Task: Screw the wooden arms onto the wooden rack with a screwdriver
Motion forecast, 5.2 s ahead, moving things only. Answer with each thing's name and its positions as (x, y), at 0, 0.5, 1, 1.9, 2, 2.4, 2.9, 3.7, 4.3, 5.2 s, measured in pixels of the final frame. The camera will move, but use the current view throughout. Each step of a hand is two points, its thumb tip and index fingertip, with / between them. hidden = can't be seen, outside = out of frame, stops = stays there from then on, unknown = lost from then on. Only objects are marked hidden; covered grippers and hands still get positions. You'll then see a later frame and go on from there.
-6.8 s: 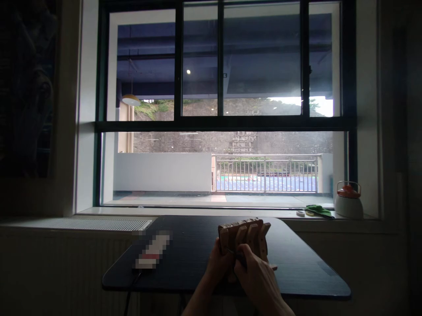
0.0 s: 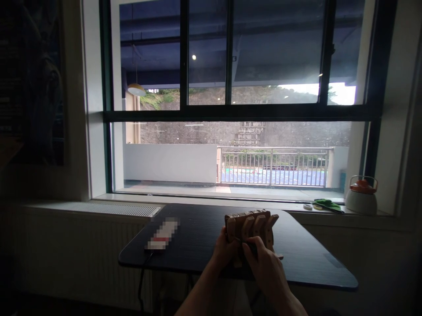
wooden rack with curved arms: (252, 233) (252, 234) (253, 233) (252, 235) (252, 235) (253, 236) (252, 234) (252, 234) (253, 235) (242, 223)
small dark screwdriver: (249, 247) (249, 246) (243, 246) (246, 248) (244, 248) (249, 251) (247, 249) (250, 246) (248, 251) (235, 222)
left hand: (237, 239)/(233, 233) (237, 238)/(233, 232) (237, 239)/(233, 233) (238, 239)/(234, 232) (237, 240)/(234, 233) (237, 239)/(234, 233) (237, 239)/(234, 233) (240, 240)/(234, 233) (239, 241)/(234, 233) (232, 230)/(223, 220)
right hand: (247, 244)/(247, 244) (247, 245)/(245, 246) (243, 248)/(239, 246) (246, 249)/(242, 244) (245, 250)/(240, 241) (246, 249)/(244, 247) (246, 250)/(242, 248) (248, 246)/(247, 241) (249, 254)/(244, 246) (233, 221)/(234, 222)

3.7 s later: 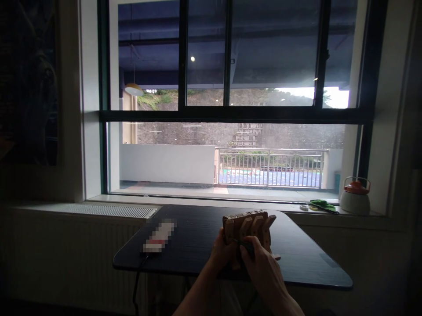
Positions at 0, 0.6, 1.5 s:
wooden rack with curved arms: (250, 234) (250, 236) (240, 223)
small dark screwdriver: (247, 247) (246, 252) (233, 223)
left hand: (237, 241)/(232, 234) (237, 242)/(232, 234) (230, 231)/(221, 221)
right hand: (246, 247)/(244, 242) (246, 254)/(242, 247) (231, 222)/(232, 223)

